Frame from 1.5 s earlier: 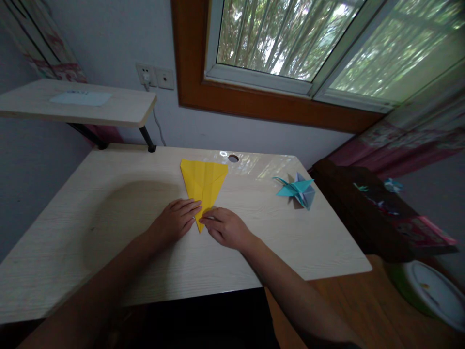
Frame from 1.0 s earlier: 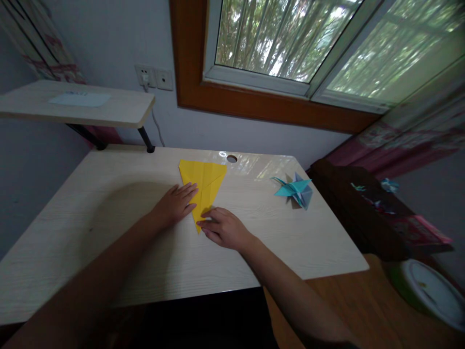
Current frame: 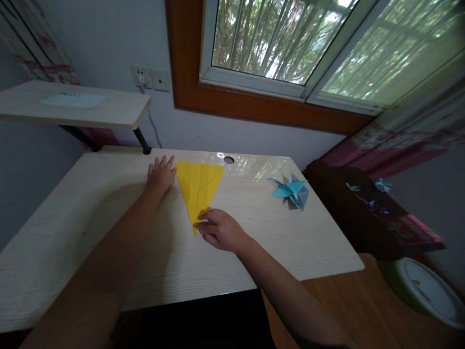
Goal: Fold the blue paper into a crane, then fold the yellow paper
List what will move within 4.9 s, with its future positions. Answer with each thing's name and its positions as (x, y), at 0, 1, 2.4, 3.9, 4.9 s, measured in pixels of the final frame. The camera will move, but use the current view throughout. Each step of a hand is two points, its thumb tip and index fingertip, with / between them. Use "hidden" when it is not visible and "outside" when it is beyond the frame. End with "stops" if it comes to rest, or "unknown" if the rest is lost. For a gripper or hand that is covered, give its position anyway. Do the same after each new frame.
left hand: (176, 167)/(173, 157) (182, 231)/(192, 221) (185, 244)/(198, 234) (190, 222)/(196, 213) (188, 216)/(194, 215)
right hand: (203, 232)/(194, 228) (203, 231)/(195, 227) (209, 226)/(194, 219) (211, 216)/(203, 208) (208, 219)/(200, 211)

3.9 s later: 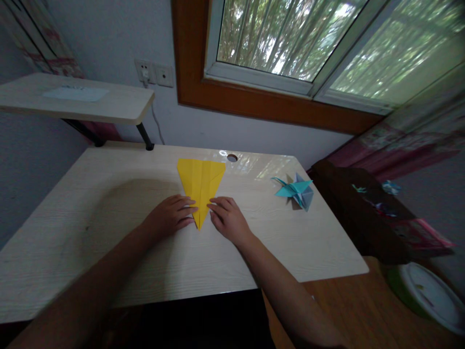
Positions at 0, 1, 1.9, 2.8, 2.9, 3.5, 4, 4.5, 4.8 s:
yellow folded paper: (201, 185) (202, 183) (213, 185) (213, 192) (213, 193) (211, 193) (209, 205) (201, 202) (203, 201)
left hand: (192, 219)/(198, 210) (190, 213)/(196, 212) (189, 220)/(198, 216) (195, 227)/(200, 222) (195, 226)/(201, 221) (189, 223)/(199, 220) (187, 225)/(200, 219) (177, 198)/(178, 203) (164, 187)/(165, 193)
right hand: (213, 214)/(206, 206) (209, 217)/(202, 209) (218, 211)/(211, 205) (210, 219)/(207, 213) (209, 220)/(204, 215) (206, 223)/(200, 212) (212, 218)/(205, 212) (220, 208)/(222, 198) (228, 203)/(237, 190)

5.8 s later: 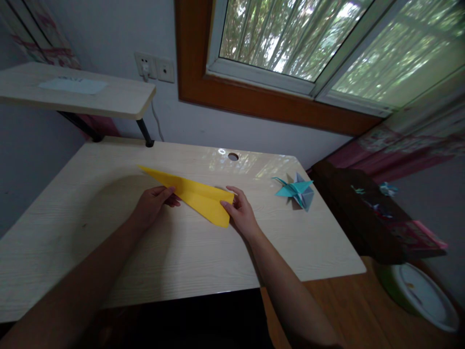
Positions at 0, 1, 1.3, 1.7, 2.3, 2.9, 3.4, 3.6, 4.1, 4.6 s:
yellow folded paper: (201, 198) (202, 199) (200, 198) (195, 201) (189, 191) (189, 190) (190, 189) (190, 189) (191, 189) (188, 193)
left hand: (175, 187)/(177, 197) (162, 183)/(162, 189) (177, 193)/(178, 204) (189, 206)/(186, 216) (182, 194)/(181, 208) (183, 193)/(183, 205) (175, 187)/(177, 195) (174, 186)/(176, 193) (164, 184)/(164, 183) (144, 175)/(143, 174)
right hand: (223, 203)/(226, 188) (225, 200)/(226, 189) (224, 202)/(224, 190) (220, 205)/(219, 193) (217, 211)/(219, 191) (217, 211)/(220, 190) (216, 212)/(219, 191) (217, 212)/(220, 191) (216, 213)/(219, 192) (214, 215)/(210, 207)

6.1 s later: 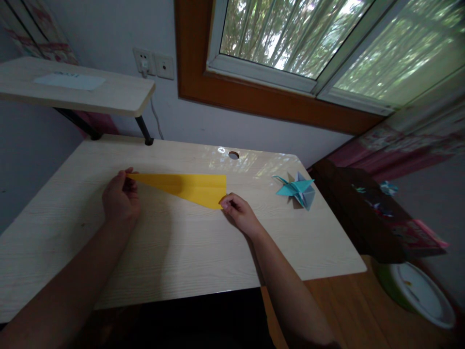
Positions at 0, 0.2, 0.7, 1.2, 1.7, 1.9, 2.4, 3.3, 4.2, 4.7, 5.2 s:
yellow folded paper: (191, 187) (191, 187) (192, 186) (206, 185) (215, 188) (218, 190) (211, 185) (212, 190) (200, 186) (200, 184) (196, 185)
left hand: (125, 172)/(128, 172) (125, 173)/(128, 172) (123, 170)/(129, 170) (161, 183)/(159, 177) (176, 195)/(178, 187) (179, 198)/(182, 191) (169, 188)/(170, 188) (179, 203)/(184, 204) (191, 218)/(196, 208) (192, 215)/(198, 211) (192, 219)/(201, 215)
right hand: (223, 204)/(222, 205) (224, 204)/(222, 205) (225, 204)/(224, 203) (240, 194)/(239, 191) (248, 191)/(249, 189) (249, 190)/(250, 188) (246, 193)/(250, 184) (219, 209)/(212, 205) (206, 230)/(203, 211) (209, 220)/(205, 215) (212, 214)/(210, 215)

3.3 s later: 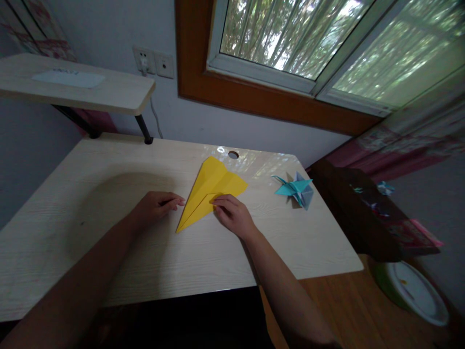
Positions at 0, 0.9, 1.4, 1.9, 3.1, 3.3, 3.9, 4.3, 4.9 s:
yellow folded paper: (211, 189) (200, 185) (199, 183) (196, 184) (200, 182) stops
left hand: (179, 202)/(183, 203) (190, 217)/(196, 207) (192, 214)/(198, 210) (191, 218)/(200, 214) (193, 217)/(203, 212) (193, 216)/(203, 211) (194, 217)/(204, 209) stops
right hand: (218, 208)/(211, 204) (206, 229)/(203, 210) (209, 219)/(205, 214) (212, 213)/(209, 214) (212, 212)/(206, 207) (211, 213)/(205, 207) (210, 215)/(203, 211) (210, 218)/(203, 212) (209, 220)/(203, 216)

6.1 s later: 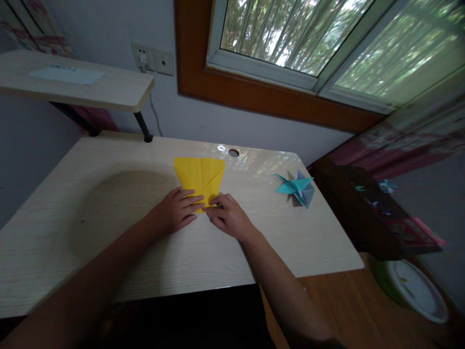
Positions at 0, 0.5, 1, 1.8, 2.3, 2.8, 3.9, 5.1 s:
left hand: (195, 216)/(205, 206) (195, 216)/(205, 206) (195, 215)/(205, 206) (193, 215)/(204, 206) (195, 214)/(206, 203) (197, 214)/(205, 200) (193, 215)/(199, 214) (195, 218)/(203, 216)

